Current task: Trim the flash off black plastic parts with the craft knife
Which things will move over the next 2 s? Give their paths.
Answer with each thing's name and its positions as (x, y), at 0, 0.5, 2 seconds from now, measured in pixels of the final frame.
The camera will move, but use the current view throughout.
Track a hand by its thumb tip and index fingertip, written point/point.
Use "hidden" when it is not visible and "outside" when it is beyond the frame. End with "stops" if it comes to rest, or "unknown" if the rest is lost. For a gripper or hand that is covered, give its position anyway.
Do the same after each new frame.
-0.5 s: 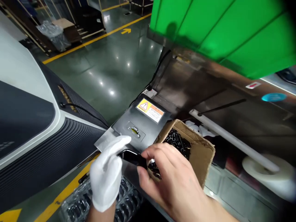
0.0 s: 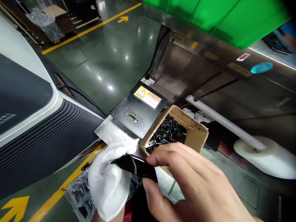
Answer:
glossy black plastic part: (136, 166) (138, 119) (134, 118)
right hand: (153, 178)/(151, 166) (140, 122)/(142, 119) (138, 122)/(138, 118)

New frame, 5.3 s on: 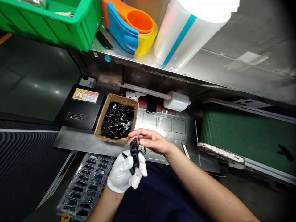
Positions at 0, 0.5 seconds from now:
glossy black plastic part: (135, 153) (132, 144)
glossy black plastic part: (128, 162) (124, 154)
left hand: (131, 156)/(144, 160) (138, 150)/(137, 156)
right hand: (141, 142)/(130, 137) (135, 145)/(134, 144)

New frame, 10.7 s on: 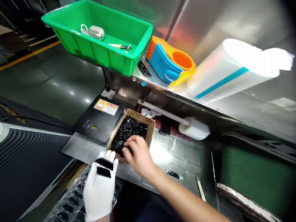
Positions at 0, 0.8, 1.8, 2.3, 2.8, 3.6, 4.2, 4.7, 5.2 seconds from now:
glossy black plastic part: hidden (114, 173) (134, 166) hidden hidden (153, 154) (151, 147) (109, 127) (94, 127)
glossy black plastic part: hidden (109, 183) (126, 176) (129, 175) (132, 173) (127, 172) (120, 139) (84, 163) (82, 165)
right hand: (124, 149)/(125, 144) (138, 135)/(139, 132) (139, 169)/(138, 164) unknown

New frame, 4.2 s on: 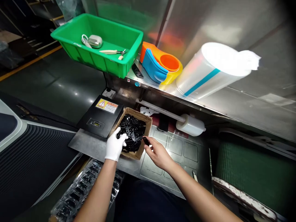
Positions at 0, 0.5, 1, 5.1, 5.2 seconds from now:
glossy black plastic part: (147, 141) (108, 124) (96, 124) (115, 123) (114, 123)
glossy black plastic part: (119, 134) (88, 155) (86, 158) hidden (92, 149)
left hand: (126, 133)/(122, 128) (93, 146)/(92, 143) (90, 150)/(92, 148) unknown
right hand: (145, 145)/(142, 139) (109, 127)/(109, 121) (96, 126)/(96, 120) (118, 121)/(110, 123) (114, 122)/(111, 124)

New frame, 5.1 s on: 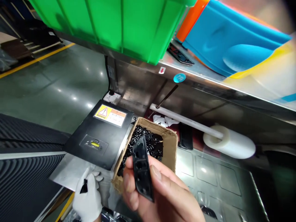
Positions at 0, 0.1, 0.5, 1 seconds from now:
glossy black plastic part: (143, 168) (135, 158) (99, 143) (96, 143)
right hand: (152, 165)/(130, 163) (136, 158)/(127, 156) (100, 145)/(102, 141) (98, 145)/(100, 143)

